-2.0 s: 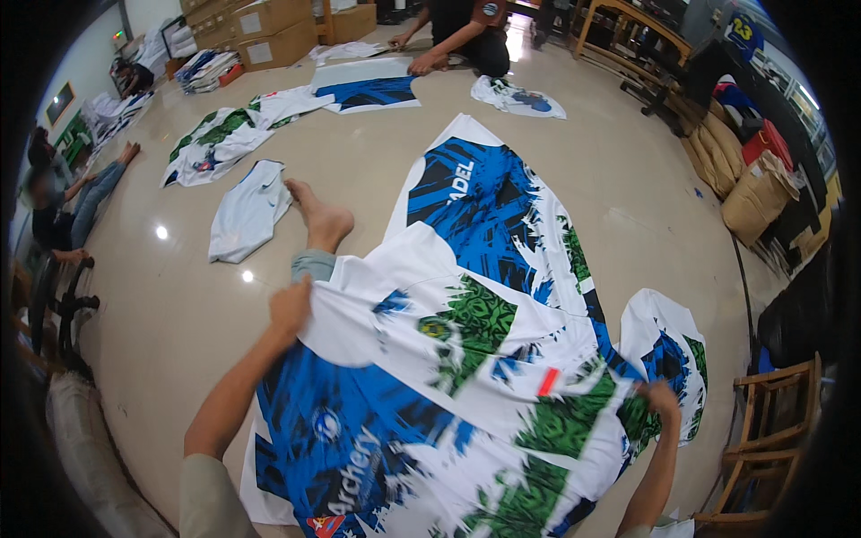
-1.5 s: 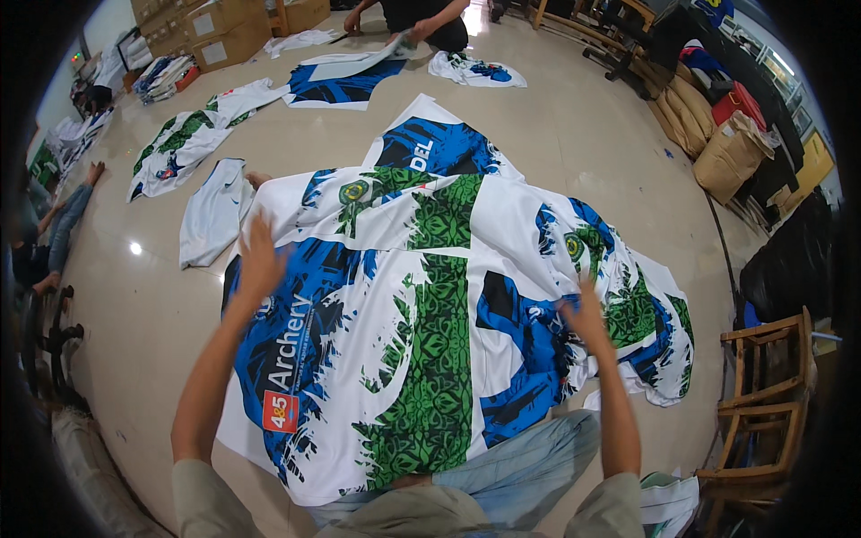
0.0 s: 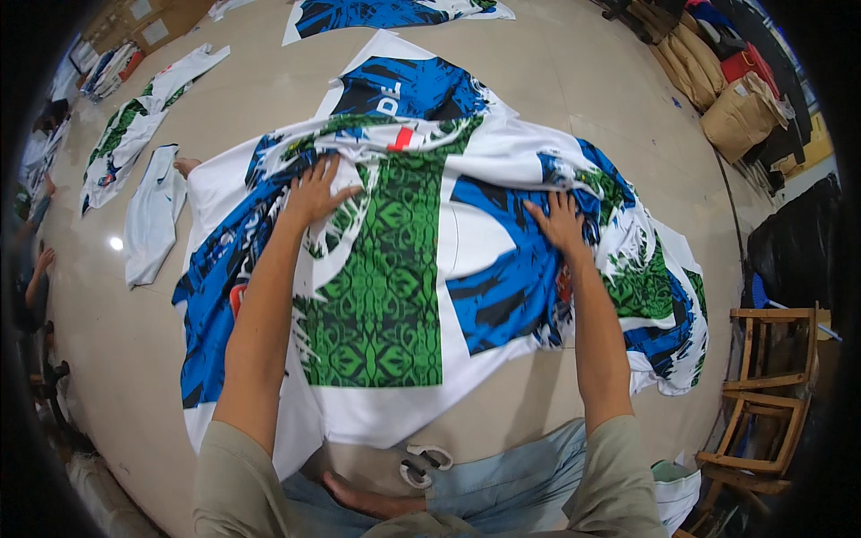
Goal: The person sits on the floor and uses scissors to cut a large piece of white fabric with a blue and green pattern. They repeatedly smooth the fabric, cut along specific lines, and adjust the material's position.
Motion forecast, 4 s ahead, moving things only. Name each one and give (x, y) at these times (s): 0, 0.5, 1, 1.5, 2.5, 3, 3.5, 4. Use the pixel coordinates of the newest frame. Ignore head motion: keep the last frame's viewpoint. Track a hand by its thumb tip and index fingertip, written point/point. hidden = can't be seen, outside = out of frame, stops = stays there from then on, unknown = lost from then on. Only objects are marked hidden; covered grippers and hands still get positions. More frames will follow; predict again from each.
large white fabric with blue and green print: (428, 249) (441, 238) (436, 246) (439, 250) (441, 285) (448, 259) (421, 231) (445, 246)
left hand: (356, 191)/(333, 156) (353, 354)/(315, 309) (322, 353)/(280, 301) (345, 398)/(328, 375) (302, 394)/(289, 392) (374, 275)/(352, 233) (336, 184)/(307, 154) (329, 329)/(296, 292)
right hand: (526, 207)/(554, 188) (557, 326)/(567, 301) (661, 288)/(670, 285) (534, 347)/(530, 354) (654, 445)/(658, 433) (541, 294)/(571, 272) (502, 206)/(535, 180) (582, 343)/(597, 339)

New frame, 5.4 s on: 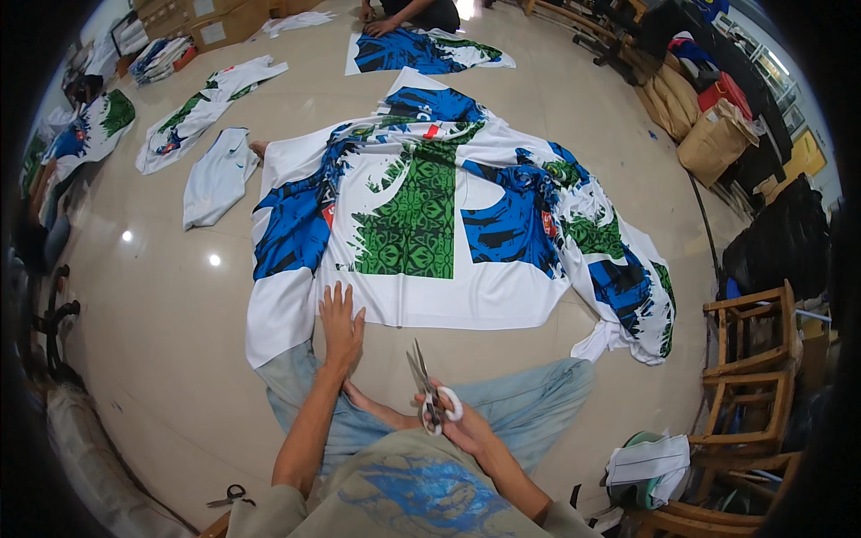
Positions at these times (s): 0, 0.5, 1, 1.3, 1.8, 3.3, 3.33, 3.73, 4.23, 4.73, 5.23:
white-handled scissors: (430, 393) (457, 365) (450, 352) (448, 354) (451, 339) (454, 310) (454, 310) (456, 300) (458, 290) (459, 278) (457, 264)
left hand: (364, 312)/(352, 286) (374, 305)/(352, 282) (435, 317)/(410, 287) (432, 317)/(408, 287) unknown
right hand: (441, 398)/(428, 382) (461, 369)/(458, 354) (448, 362)/(452, 344) (442, 363)/(449, 347) (445, 345)/(452, 333) (445, 312)/(453, 303) (445, 313)/(452, 303) (447, 303)/(454, 295) (448, 293)/(456, 284) (448, 280)/(455, 272) (449, 266)/(453, 259)

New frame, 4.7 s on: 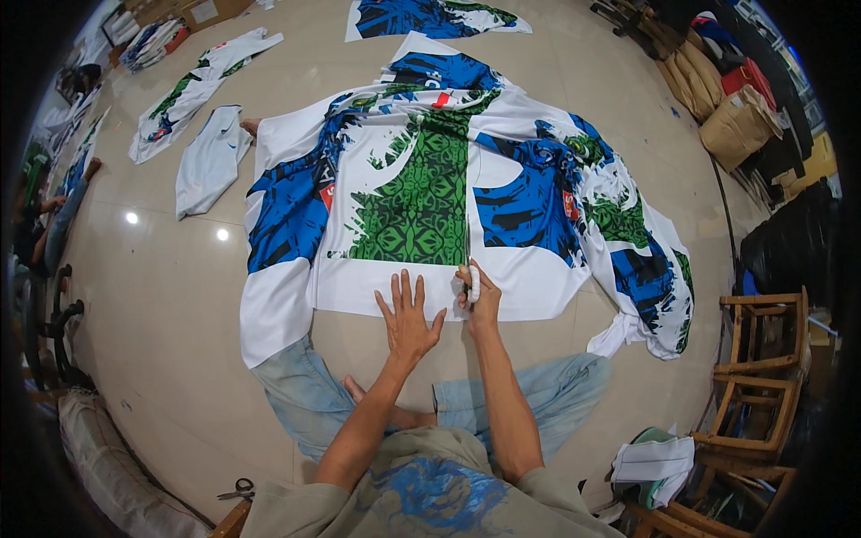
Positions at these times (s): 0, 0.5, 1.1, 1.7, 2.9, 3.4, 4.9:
large white fabric with blue and green print: (452, 192) (451, 191) (453, 189) hidden (449, 186) (457, 184) (468, 228)
white-handled scissors: (472, 266) (471, 250) (472, 231) (471, 218) (470, 199) (539, 238) (488, 332)
right hand: (461, 269)/(468, 259) (461, 254)/(467, 244) (464, 235)/(468, 227) (464, 221)/(468, 212) (463, 198)/(466, 193) (530, 260)/(546, 241) (481, 345)/(495, 324)

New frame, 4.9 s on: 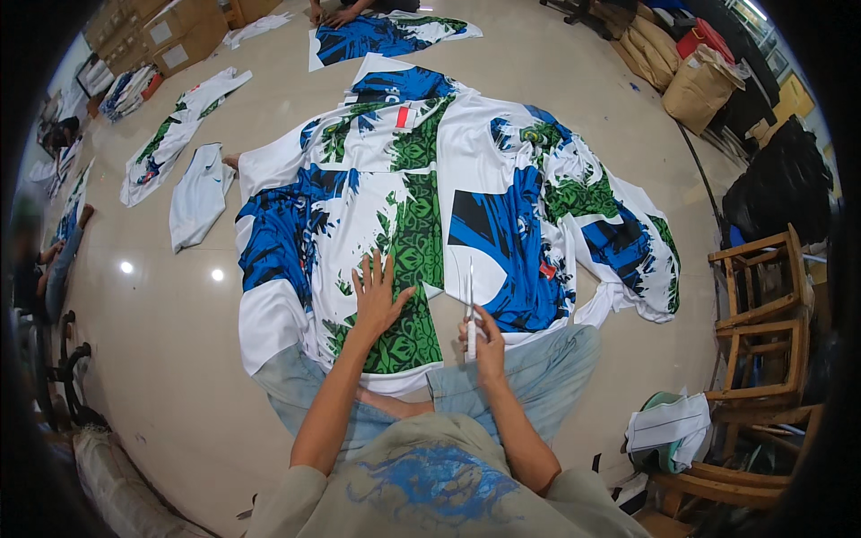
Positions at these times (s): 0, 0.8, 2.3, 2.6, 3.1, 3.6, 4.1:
large white fabric with blue and green print: (437, 222) (442, 199) (429, 222) stops
white-handled scissors: (471, 316) (522, 203) (451, 321) (453, 314) (453, 304) (453, 289) (454, 281)
left hand: (410, 290)/(385, 257) (367, 198)/(346, 174) (418, 315)/(373, 271) stops
right hand: (465, 328)/(477, 308) (521, 205)/(533, 186) (446, 332)/(453, 312) (447, 322)/(454, 306) (444, 313)/(452, 298) (445, 295)/(454, 283) (444, 285)/(452, 274)

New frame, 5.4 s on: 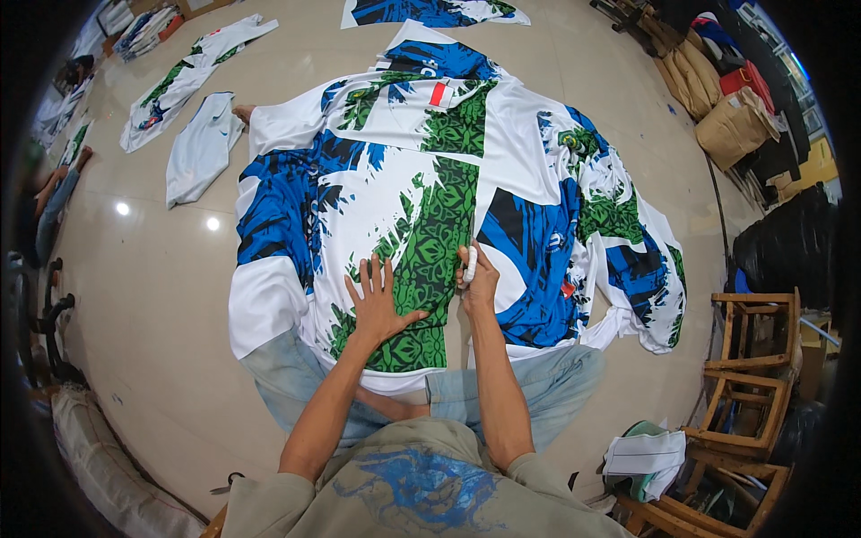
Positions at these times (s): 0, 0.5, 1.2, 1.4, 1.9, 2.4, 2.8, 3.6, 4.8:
large white fabric with blue and green print: (451, 208) hidden hidden hidden hidden (453, 200) (451, 208) (457, 212) (456, 245)
white-handled scissors: (471, 249) (471, 233) (477, 208) (479, 202) (478, 192) (502, 229) (532, 302) (532, 330) (572, 189)
right hand: (463, 251)/(469, 239) (464, 235)/(470, 225) (470, 209)/(472, 204) (471, 202)/(474, 196) (471, 192)/(474, 187) (491, 241)/(505, 227) (526, 315)/(545, 298) (524, 333)/(542, 318) (571, 206)/(583, 188)

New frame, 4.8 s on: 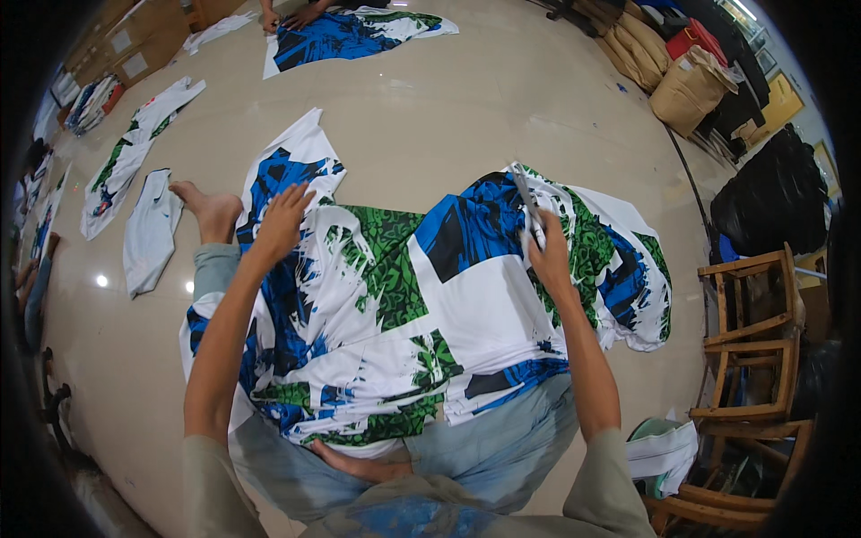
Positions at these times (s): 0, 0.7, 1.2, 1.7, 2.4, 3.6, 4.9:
large white fabric with blue and green print: (410, 303) (400, 306) (394, 268) (391, 271) (391, 268) (401, 289) (403, 286)
white-handled scissors: (530, 215) (645, 247) (646, 160) (521, 221) (469, 155) (473, 342) (426, 381)
left hand: (294, 220)/(313, 193) (192, 251)/(189, 246) (158, 163)/(157, 154) (296, 235)/(293, 193) (311, 198)/(290, 174) (401, 374)/(376, 330) (382, 372)/(352, 340)
right hand: (532, 235)/(543, 212) (630, 264)/(643, 247) (641, 174)/(654, 161) (536, 246)/(542, 219) (468, 180)/(479, 160) (465, 370)/(481, 342) (416, 390)/(427, 367)

